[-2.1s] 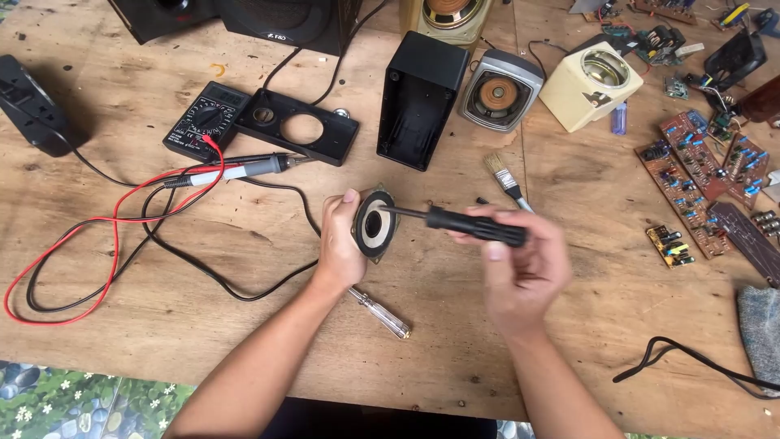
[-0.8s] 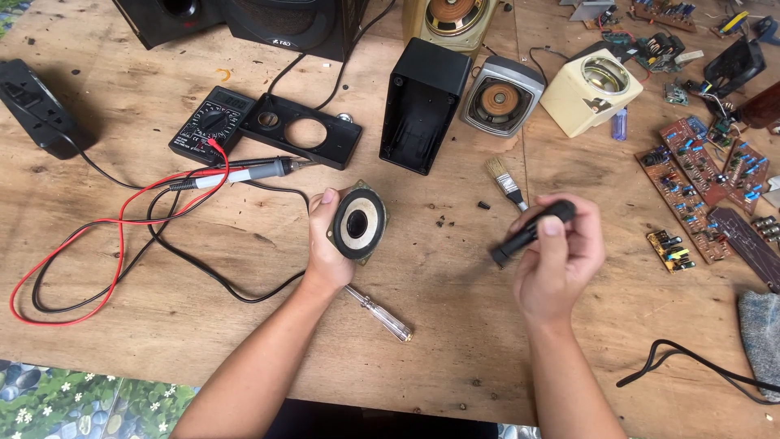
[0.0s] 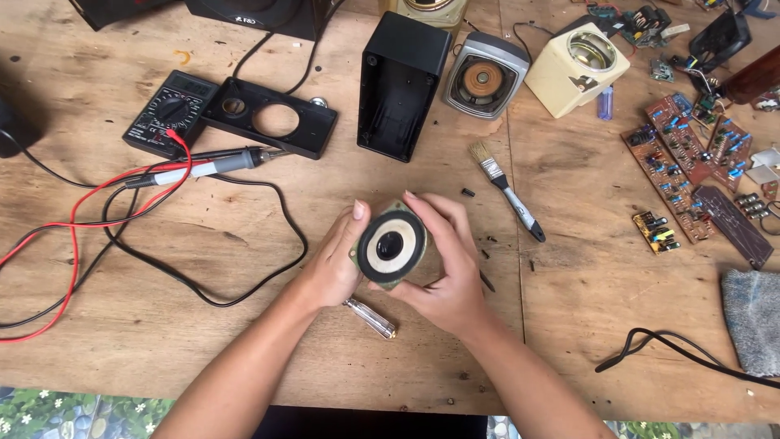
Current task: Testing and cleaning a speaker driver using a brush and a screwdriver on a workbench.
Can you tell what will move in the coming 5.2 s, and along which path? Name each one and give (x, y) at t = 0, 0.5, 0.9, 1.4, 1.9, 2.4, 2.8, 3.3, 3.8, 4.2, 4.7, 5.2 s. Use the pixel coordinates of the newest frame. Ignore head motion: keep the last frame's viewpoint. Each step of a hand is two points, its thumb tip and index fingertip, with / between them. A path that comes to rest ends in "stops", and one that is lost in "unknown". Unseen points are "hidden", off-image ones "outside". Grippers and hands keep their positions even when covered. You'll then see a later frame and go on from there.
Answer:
small speaker driver with white cone: (391, 245) (425, 247) (460, 235) (463, 239) (448, 257) (463, 272) (466, 279) (473, 287) (478, 282) (480, 279) (484, 282) (484, 288)
left hand: (362, 195)/(388, 240) (350, 182)/(375, 181) (447, 247)/(442, 212) (436, 244)/(460, 216) (433, 245)/(436, 239) (438, 259)/(443, 270) (446, 297)/(454, 297) (468, 308)/(473, 293) (461, 289)/(464, 287) (470, 287)/(475, 284) (474, 297)/(480, 294) (473, 300)/(482, 296)
right hand: (368, 289)/(411, 192) (406, 260)/(461, 215) (436, 241)/(461, 205) (455, 230)/(472, 209) (433, 255)/(454, 233) (451, 267)/(461, 250) (476, 275)/(479, 269) (439, 266)/(487, 279) (492, 270)/(481, 271) (496, 270)/(496, 270) (492, 278)/(495, 273) (490, 283)/(494, 280)

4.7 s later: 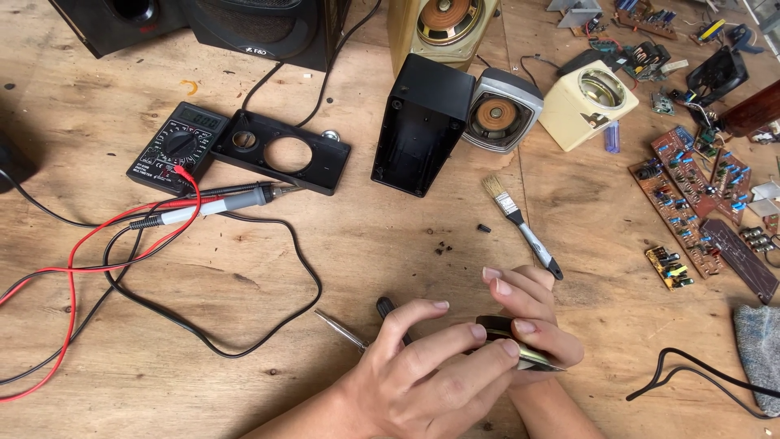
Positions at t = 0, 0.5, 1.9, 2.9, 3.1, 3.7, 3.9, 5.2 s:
small speaker driver with white cone: (517, 346) (518, 354) (476, 310) (465, 292) (461, 284) (458, 279) (464, 275) (479, 249)
left hand: (510, 368)/(516, 364) (509, 371)/(520, 368) (470, 305)/(451, 251) (460, 282)/(426, 292) (459, 281)/(435, 281) (451, 281)/(429, 282) (454, 284)/(434, 285) (480, 352)/(471, 260)
right hand: (522, 339)/(524, 333) (521, 345)/(525, 342) (455, 307)/(476, 277) (446, 283)/(465, 260) (444, 280)/(462, 253) (440, 274)/(461, 245) (444, 270)/(465, 243) (466, 280)/(485, 233)

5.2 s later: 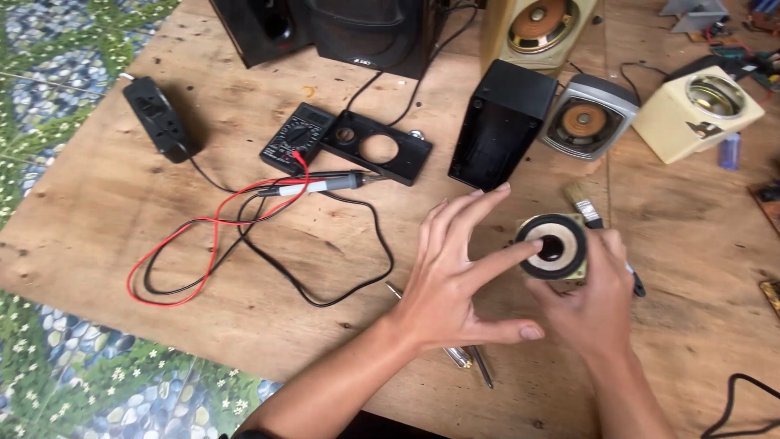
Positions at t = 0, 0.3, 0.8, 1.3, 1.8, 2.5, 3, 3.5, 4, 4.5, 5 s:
small speaker driver with white cone: (552, 248) (551, 252) (553, 258) (549, 264) (549, 263) (549, 270) (533, 279) (529, 280) (523, 281) (523, 279) (547, 272)
left hand: (538, 330)/(539, 244) (541, 345)/(556, 252) (516, 393)/(552, 263) (540, 371)/(550, 259) (543, 382)/(556, 266) (551, 349)/(552, 236) (523, 258)/(526, 239) (519, 267)/(516, 250) (509, 257)/(508, 250) (508, 254)/(510, 250) (515, 290)/(515, 272)
right hand: (535, 275)/(559, 232) (531, 278)/(559, 240) (524, 271)/(557, 242) (520, 283)/(557, 254) (515, 280)/(555, 252) (515, 300)/(550, 257) (503, 278)/(532, 248) (507, 273)/(528, 250) (500, 274)/(517, 252) (497, 275)/(517, 252) (508, 292)/(541, 256)

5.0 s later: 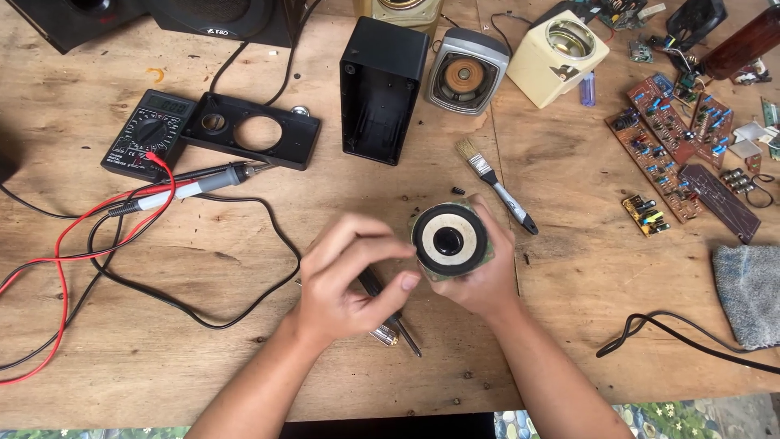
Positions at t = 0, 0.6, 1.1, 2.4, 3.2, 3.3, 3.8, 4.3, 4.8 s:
small speaker driver with white cone: (448, 240) (429, 241) (427, 242) (425, 241) (450, 237) (452, 240) (449, 245) (452, 247) (446, 248)
left hand: (416, 271)/(413, 252) (414, 267)/(413, 270) (417, 272)/(400, 282) (416, 271)/(405, 274) (442, 286)/(440, 258) (447, 289)/(443, 260) (430, 266)/(430, 236) (437, 261)/(447, 219) (433, 252)/(435, 238)
right hand: (415, 269)/(441, 225) (413, 265)/(447, 234) (410, 268)/(444, 238) (407, 268)/(441, 239) (440, 232)/(446, 214) (439, 235)/(447, 215) (425, 249)/(445, 217) (431, 261)/(458, 216) (436, 243)/(450, 214)

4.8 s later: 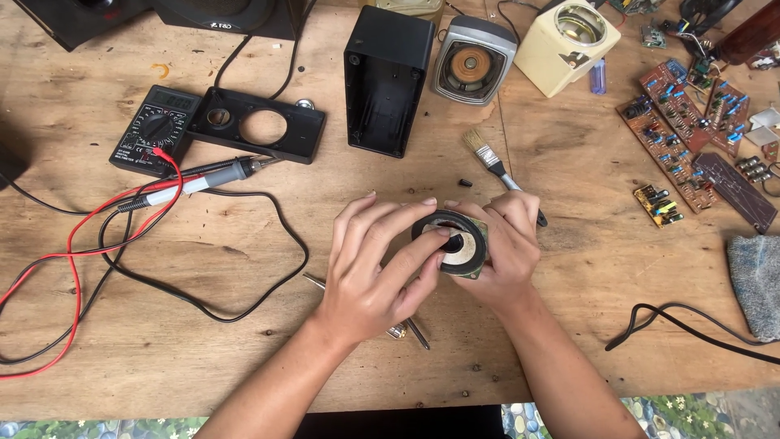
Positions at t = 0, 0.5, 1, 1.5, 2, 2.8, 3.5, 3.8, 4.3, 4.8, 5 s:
small speaker driver with white cone: (452, 243) (428, 254) (431, 257) (432, 258) (436, 263) (438, 267) (428, 258) (417, 262) stops
left hand: (439, 247)/(441, 232) (432, 247)/(427, 238) (428, 250)/(428, 241) (416, 247)/(430, 250) (428, 263)/(431, 254) (429, 264)/(432, 263) (420, 253)/(428, 248) (423, 256)/(430, 254) (415, 263)/(428, 263) (412, 265)/(428, 264) (401, 263)/(426, 257)
right hand: (442, 237)/(456, 208) (424, 246)/(428, 222) (426, 242)/(432, 222) (431, 237)/(432, 222) (426, 262)/(430, 229) (426, 260)/(428, 230) (419, 255)/(424, 221) (408, 260)/(413, 227) (410, 264)/(408, 226) (408, 268)/(417, 233) (410, 267)/(419, 231)

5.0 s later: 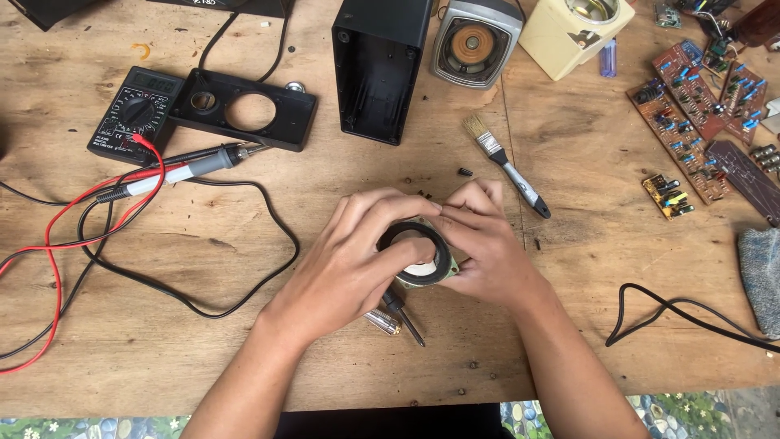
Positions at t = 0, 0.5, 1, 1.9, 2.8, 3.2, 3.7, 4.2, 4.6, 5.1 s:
small speaker driver with white cone: (416, 252) (414, 239) (416, 226) (418, 221) (440, 241) (443, 243) (440, 244) (427, 256) stops
left hand: (395, 256)/(421, 250) (443, 264)/(409, 242) (430, 242)/(407, 237) (424, 231)/(417, 230) (428, 241)/(438, 215) (437, 243)/(443, 216) (430, 246)/(443, 221) (417, 251)/(422, 242) (425, 261)/(418, 255) (432, 264)/(429, 254)
right hand: (405, 259)/(415, 222) (411, 241)/(419, 208) (421, 228)/(426, 193) (440, 206)/(415, 185) (424, 286)/(428, 233) (429, 292)/(431, 225) (426, 296)/(446, 218) (412, 304)/(426, 230) (414, 306)/(426, 231) (410, 297)/(428, 237)

